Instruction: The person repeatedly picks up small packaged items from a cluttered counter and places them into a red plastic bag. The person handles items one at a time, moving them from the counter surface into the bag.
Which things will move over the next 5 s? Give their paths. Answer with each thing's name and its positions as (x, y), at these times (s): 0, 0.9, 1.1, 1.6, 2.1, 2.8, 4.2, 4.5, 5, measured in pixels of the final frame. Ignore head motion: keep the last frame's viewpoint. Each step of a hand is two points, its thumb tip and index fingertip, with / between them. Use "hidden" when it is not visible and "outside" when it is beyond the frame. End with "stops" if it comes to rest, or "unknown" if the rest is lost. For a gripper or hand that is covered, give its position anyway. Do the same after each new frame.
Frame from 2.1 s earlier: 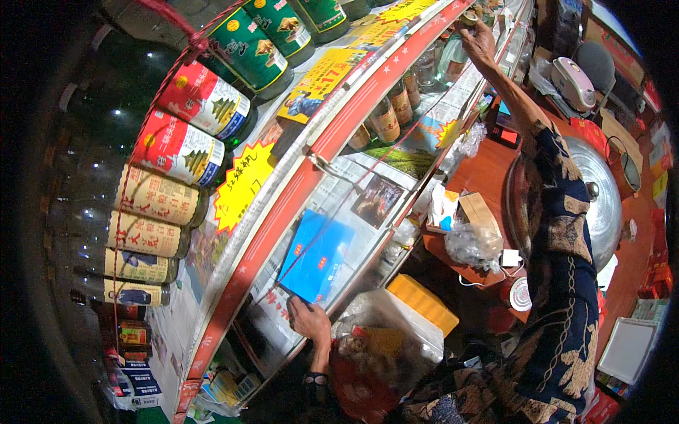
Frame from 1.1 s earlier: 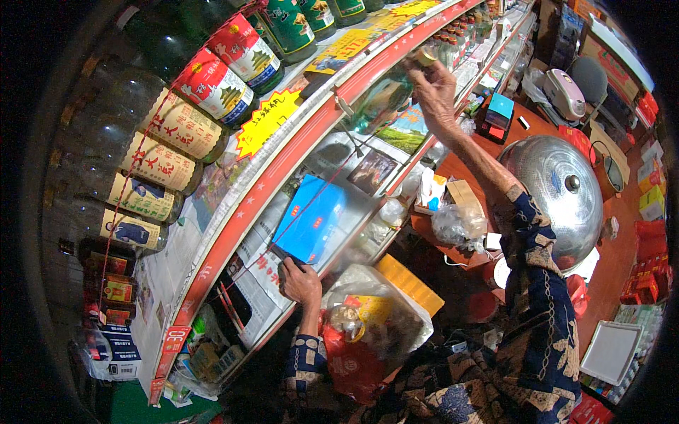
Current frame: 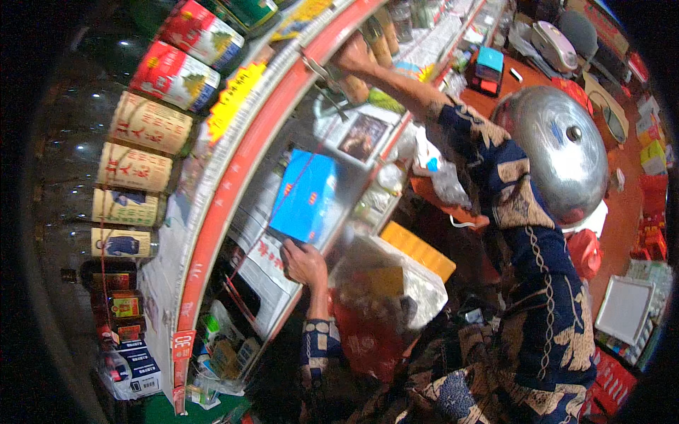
clear plastic bag with dark contents: (450, 187) (450, 187) (450, 187) (450, 187) (450, 187) (450, 187) (419, 165) (413, 170) (385, 187)
left hand: (301, 244)/(290, 243) (294, 239)/(284, 241) (294, 238)/(284, 238) (293, 237)/(284, 237) (291, 239)/(279, 235) (380, 219)/(366, 203) (413, 179)/(405, 169) (397, 182)/(395, 168) (360, 181)/(370, 175)
right hand: (314, 45)/(320, 26) (466, 264)/(466, 263) (475, 294)/(474, 290) (499, 317)/(499, 318) (500, 326)/(499, 327) (521, 321)/(519, 323) (521, 341)/(519, 342) (522, 335)/(520, 337) (527, 327)/(525, 328)

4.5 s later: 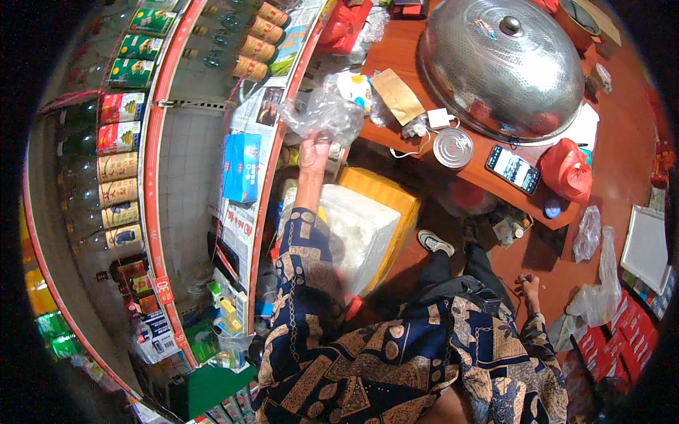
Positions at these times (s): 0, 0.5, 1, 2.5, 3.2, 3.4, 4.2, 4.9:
clear plastic bag with dark contents: (324, 114) (303, 137) (270, 189) (201, 221) (216, 210) (216, 208) (229, 205) (216, 213)
left hand: (316, 129)/(314, 117) (284, 138)/(295, 130) (259, 191)/(266, 180) (187, 223)/(191, 221) (205, 217)/(204, 225) (209, 212)/(205, 221) (209, 208)/(210, 218) (206, 220)/(196, 203)
right hand: (522, 276)/(520, 278) (528, 266)/(525, 267) (528, 254)/(527, 259) (508, 254)/(508, 259) (504, 258)/(504, 262) (503, 262)/(502, 266) (509, 285)/(508, 288) (505, 277)/(504, 278)

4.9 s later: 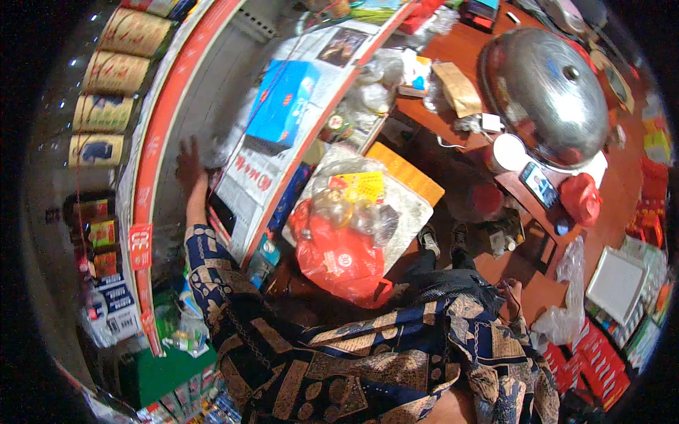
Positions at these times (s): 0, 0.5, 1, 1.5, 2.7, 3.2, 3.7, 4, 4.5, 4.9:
brown paper bag: (457, 89) (457, 89) (457, 89) (453, 90) (257, 200) (240, 184) (244, 183) (243, 181) (245, 183) (248, 187)
left hand: (202, 158)/(197, 133) (222, 157)/(216, 161) (235, 123)/(227, 116) (458, 108)/(448, 110) (260, 226)/(259, 228) (244, 202)/(243, 203) (237, 211)/(237, 210) (248, 207)/(247, 207) (265, 180)/(263, 175) (472, 179)/(470, 130)
right hand: (506, 283)/(503, 284) (502, 291)/(499, 293) (499, 289)/(497, 291) (507, 302)/(505, 305) (507, 261)/(506, 266) (507, 258)/(506, 263) (503, 256)/(502, 261) (508, 269)/(507, 273) (502, 278)/(499, 279) (502, 273)/(499, 275)

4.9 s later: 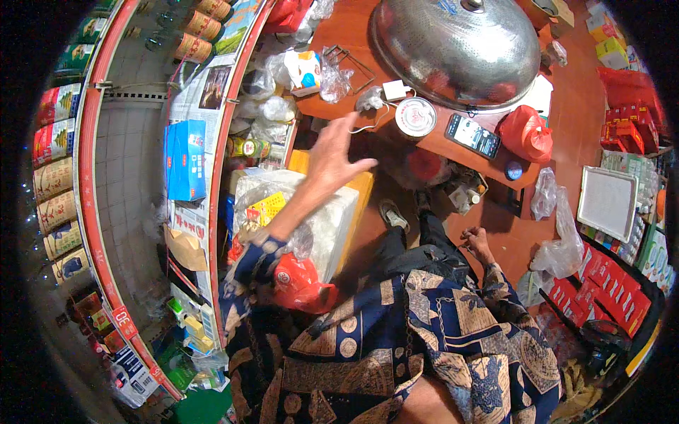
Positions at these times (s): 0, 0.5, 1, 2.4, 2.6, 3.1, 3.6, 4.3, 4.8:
red can with silver lid: (415, 119) (422, 119) (384, 112) (199, 86) (172, 97) (192, 84) (201, 77) (185, 76) (185, 76)
left hand: (368, 163)/(348, 115) (435, 138)/(436, 95) (382, 134)/(364, 85) (197, 78)/(178, 79) (163, 89)/(148, 96) (189, 67)/(180, 77) (193, 61)/(177, 76) (164, 115)/(152, 112) (362, 106)/(352, 93)
right hand: (465, 228)/(463, 231) (484, 240)/(484, 244) (478, 225)/(478, 231) (474, 245)/(473, 249) (458, 239)/(457, 242) (471, 235)/(469, 237) (471, 235)/(471, 240) (464, 240)/(463, 242) (474, 239)/(471, 242)

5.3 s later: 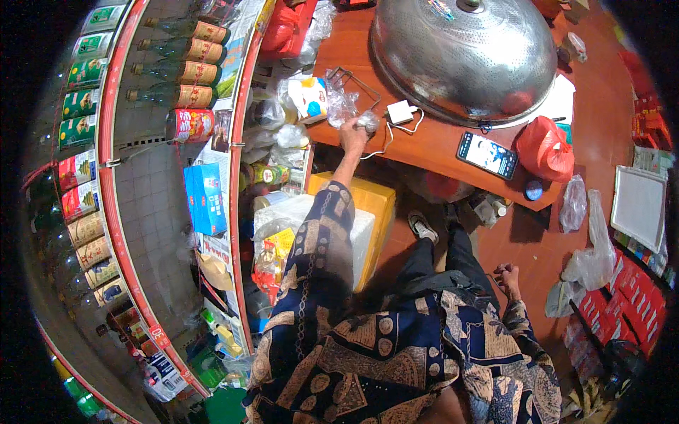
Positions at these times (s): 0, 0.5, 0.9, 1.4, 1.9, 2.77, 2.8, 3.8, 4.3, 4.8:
small knotted grey plastic pouch: (367, 122) (327, 139) (369, 126) stops
small white plastic bundle: (290, 137) (290, 137) (290, 137) (290, 137) (290, 137) (290, 140) (289, 141) (324, 191) stops
left hand: (359, 125)/(360, 119) (331, 137)/(330, 130) (358, 129)/(353, 123) (339, 119)/(329, 122) (314, 132)/(313, 132) (293, 145)/(280, 133) (292, 146)/(279, 134) (322, 196)/(321, 183) (305, 173)/(300, 164) (284, 119)/(261, 114)
right hand: (502, 267)/(500, 266) (501, 252)/(499, 254) (501, 258)/(499, 260) (502, 265)/(500, 266) (503, 258)/(500, 259) (504, 267)/(502, 269) (504, 266)/(502, 268) (494, 257)/(492, 261) (492, 255)/(491, 257) (497, 261)/(496, 262)

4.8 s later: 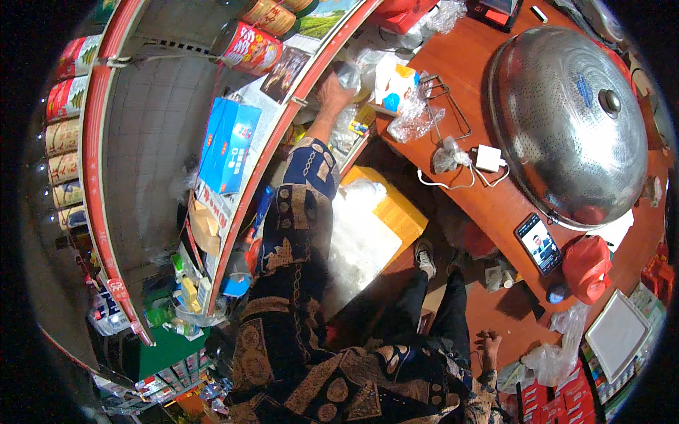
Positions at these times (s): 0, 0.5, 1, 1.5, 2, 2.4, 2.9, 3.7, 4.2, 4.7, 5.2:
plastic-covered jar of yellow liquid: (348, 81) (347, 77) (345, 71) (345, 91) (351, 126) (319, 156) (266, 177) (208, 249) (183, 265) (178, 275) (179, 274)
thin translucent plastic bag: hidden hidden hidden (375, 66) (375, 66) (389, 179) (337, 170) (382, 163) (391, 158) (366, 190) (364, 235)
left hand: (357, 92)/(333, 73) (361, 87)/(333, 66) (350, 87)/(319, 59) (331, 116)/(345, 87) (334, 147)/(329, 104) (315, 169)/(289, 118) (270, 183)/(232, 126) (221, 251)/(180, 201) (196, 273)/(158, 239) (192, 290)/(156, 263) (193, 286)/(159, 263)
right hand: (486, 330)/(484, 331) (480, 338)/(476, 340) (480, 331)/(476, 332) (481, 334)/(479, 333) (482, 324)/(477, 327) (482, 321)/(480, 322) (469, 272)/(476, 261) (391, 177)/(387, 171) (394, 181)/(395, 184) (380, 198)/(377, 190) (388, 234)/(381, 222)

